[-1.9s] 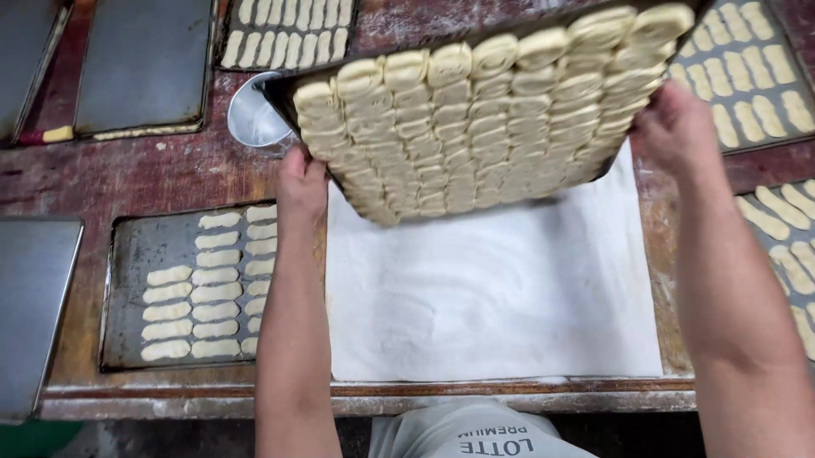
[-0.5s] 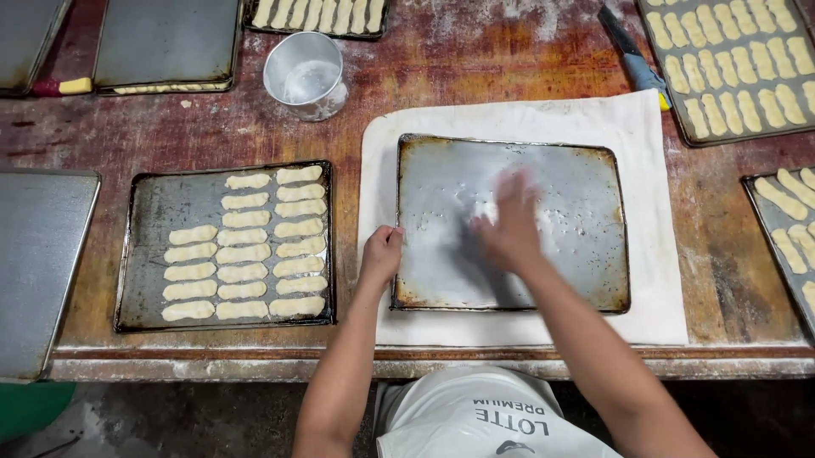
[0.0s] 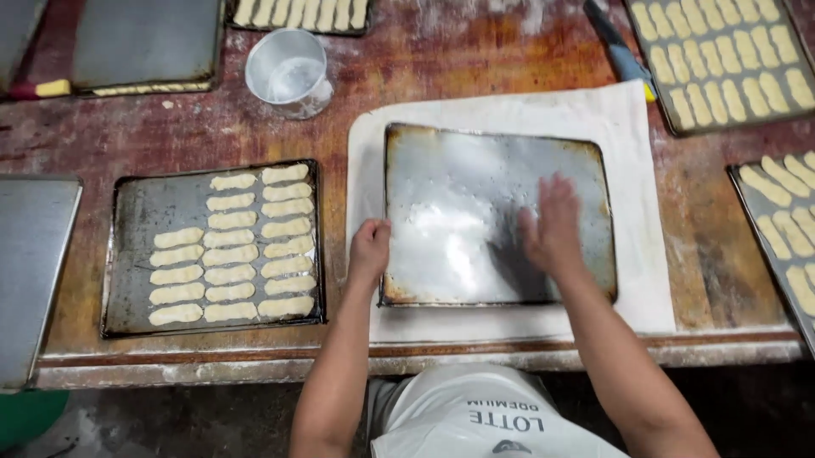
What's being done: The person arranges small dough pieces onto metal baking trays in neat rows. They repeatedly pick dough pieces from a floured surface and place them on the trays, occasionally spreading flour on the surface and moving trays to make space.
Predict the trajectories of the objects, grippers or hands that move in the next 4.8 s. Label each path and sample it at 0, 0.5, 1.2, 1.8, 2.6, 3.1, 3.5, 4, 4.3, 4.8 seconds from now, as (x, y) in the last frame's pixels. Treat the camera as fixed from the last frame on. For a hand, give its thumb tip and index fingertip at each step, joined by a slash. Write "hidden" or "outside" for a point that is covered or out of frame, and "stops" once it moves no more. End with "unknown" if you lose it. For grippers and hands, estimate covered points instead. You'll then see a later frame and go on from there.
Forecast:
scratched metal baking tray: (497, 216) (690, 158) (671, 119) (182, 235) outside outside stops
baking tray with rows of dough strips: (214, 248) (214, 248) (214, 248) (214, 248) (214, 248) (171, 259) (207, 255) (219, 252) stops
left hand: (386, 225)/(391, 234) (654, 250)/(697, 186) (511, 254)/(515, 245) (188, 366)/(182, 349) (16, 387)/(19, 395) (122, 285)/(120, 272) (126, 287)/(122, 280) (206, 211)/(204, 188) (221, 209)/(224, 185) (240, 221)/(228, 194)
right hand: (523, 213)/(543, 181) (613, 295)/(638, 258) (707, 225)/(707, 205) (262, 259)/(257, 239) (55, 289)/(75, 282) (282, 272)/(298, 255) (298, 286)/(326, 258) (241, 252)/(257, 213) (237, 217)/(240, 184) (252, 260)/(260, 230)

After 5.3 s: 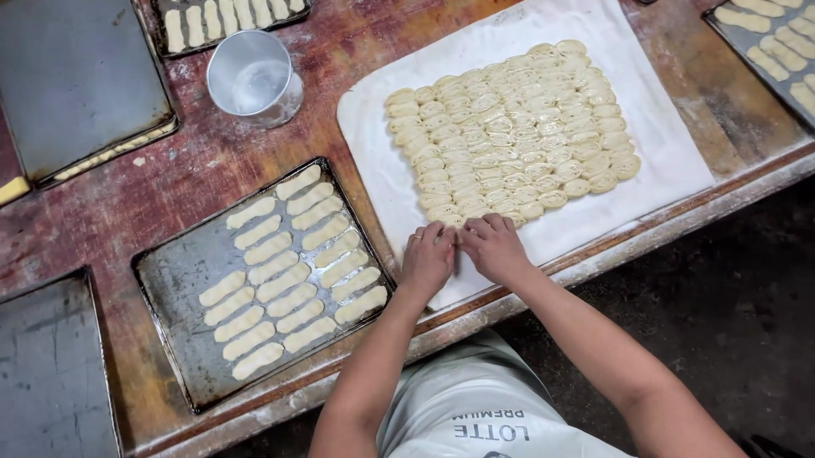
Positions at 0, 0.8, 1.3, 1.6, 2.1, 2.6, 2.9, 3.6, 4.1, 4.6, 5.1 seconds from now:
small oblong dough piece: (456, 234) (257, 264) (230, 267) (229, 267) (207, 272) stops
small oblong dough piece: hidden hidden hidden hidden hidden hidden (461, 222) (448, 256) (217, 248) (215, 249) (201, 252)
left hand: (454, 248)/(453, 231) (250, 276)/(236, 260) (217, 279)/(211, 263) (216, 275)/(215, 270) (193, 298)/(191, 274) (370, 262)/(366, 255) (450, 239)/(448, 228) (449, 261)/(445, 258) (205, 254)/(203, 245) (200, 256)/(201, 253) (193, 271)/(189, 250)
right hand: (460, 245)/(461, 235) (259, 268)/(252, 251) (234, 270)/(230, 253) (226, 270)/(228, 264) (221, 297)/(217, 261) (421, 247)/(417, 235) (474, 230)/(472, 223) (456, 256)/(453, 251) (217, 245)/(216, 241) (218, 252)/(217, 245) (211, 278)/(212, 243)

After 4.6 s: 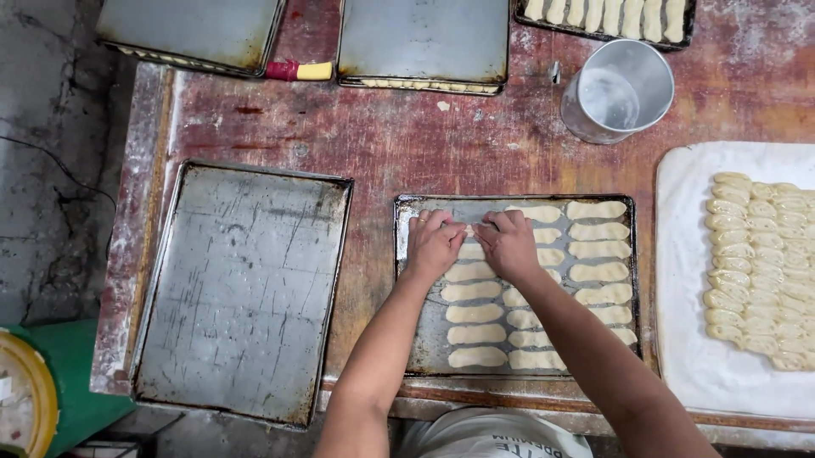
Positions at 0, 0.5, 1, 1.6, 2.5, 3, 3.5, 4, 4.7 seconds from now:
small oblong dough piece: hidden hidden hidden (759, 363) (470, 212) stops
small oblong dough piece: hidden hidden hidden hidden hidden hidden hidden (733, 336) (803, 373)
left hand: (464, 234)/(464, 231) (490, 259)/(470, 227) (697, 345)/(697, 336) (777, 379)/(768, 370) (464, 215)/(466, 205) (490, 233)/(475, 205) (475, 233)/(461, 195) (726, 334)/(724, 323) outside/(804, 380)
right hand: (477, 236)/(476, 228) (475, 264)/(481, 227) (725, 356)/(729, 344) (773, 376)/(772, 368) (480, 215)/(481, 207) (471, 246)/(471, 206) (476, 245)/(490, 206) (735, 359)/(741, 344) (811, 385)/(808, 381)

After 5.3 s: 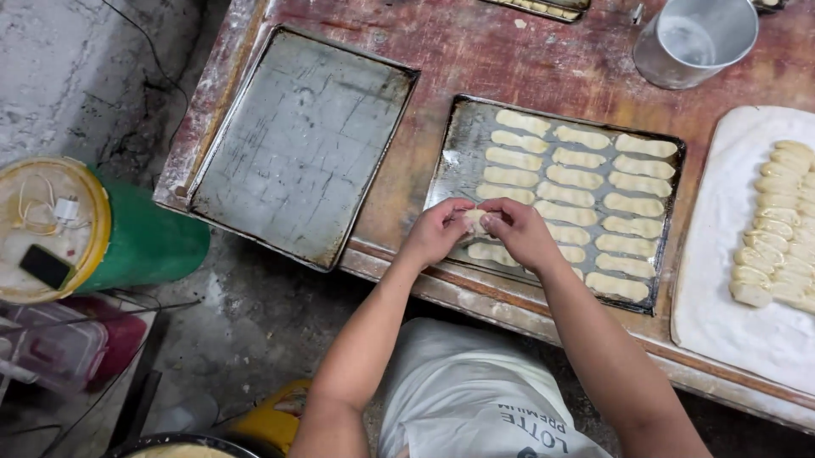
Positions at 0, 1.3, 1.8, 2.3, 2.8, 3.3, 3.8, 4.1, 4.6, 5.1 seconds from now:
small oblong dough piece: (476, 221) (446, 240) stops
small oblong dough piece: hidden (484, 179) (484, 179) (484, 179) (485, 181) (458, 211) (452, 215) (452, 218) (449, 221) (444, 218)
left hand: (470, 219)/(474, 203) (442, 243)/(445, 231) (442, 242)/(440, 237) (441, 274)/(437, 235) (489, 192)/(485, 173) (454, 231)/(449, 211) (444, 222)/(445, 208) (450, 219)/(449, 214) (450, 247)/(444, 215) (469, 247)/(451, 217)
right hand: (487, 221)/(483, 206) (453, 246)/(455, 234) (449, 244)/(453, 242) (430, 271)/(449, 240) (489, 261)/(502, 227) (498, 235)/(502, 215) (463, 223)/(466, 208) (456, 221)/(459, 219) (443, 248)/(454, 218) (463, 262)/(472, 220)

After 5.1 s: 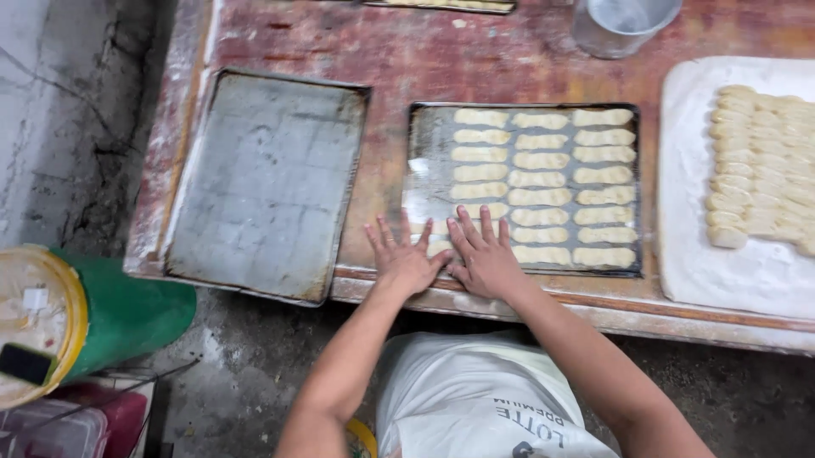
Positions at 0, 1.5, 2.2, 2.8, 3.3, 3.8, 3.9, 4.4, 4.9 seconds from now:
small oblong dough piece: hidden (600, 205) (433, 211) (430, 210) (423, 208) stops
small oblong dough piece: hidden hidden hidden hidden hidden outside outside outside (489, 195)
left hand: (453, 251)/(430, 225) (611, 205)/(611, 190) (425, 209)/(423, 206) (434, 232)/(422, 201) (492, 210)/(483, 185) (813, 273)/(814, 260) outside outside (483, 199)/(484, 187)
right hand: (450, 266)/(450, 223) (621, 207)/(616, 193) (436, 211)/(438, 209) (418, 235)/(434, 206) (511, 236)/(518, 200) outside outside outside/(810, 257) (489, 200)/(484, 187)

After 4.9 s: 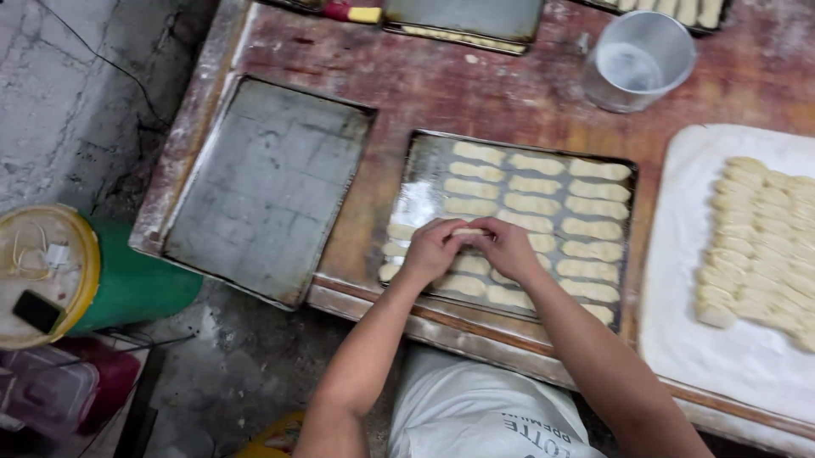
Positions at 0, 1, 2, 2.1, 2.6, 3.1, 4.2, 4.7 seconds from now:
small oblong dough piece: (469, 233) (417, 219) stops
small oblong dough piece: (716, 314) (716, 314) (732, 319) (732, 325) (726, 337) (740, 340) (579, 241) (418, 188)
left hand: (465, 235)/(467, 224) (414, 243)/(409, 212) (718, 329)/(725, 310) (712, 331)/(720, 321) (707, 343)/(713, 334) (720, 356)/(727, 347) (572, 244)/(573, 227) (414, 188)/(417, 180)
right hand: (469, 237)/(468, 223) (404, 244)/(425, 215) (716, 330)/(728, 316) (722, 334)/(726, 323) (722, 347)/(725, 341) (738, 356)/(736, 345) (588, 251)/(586, 231) (425, 192)/(426, 187)

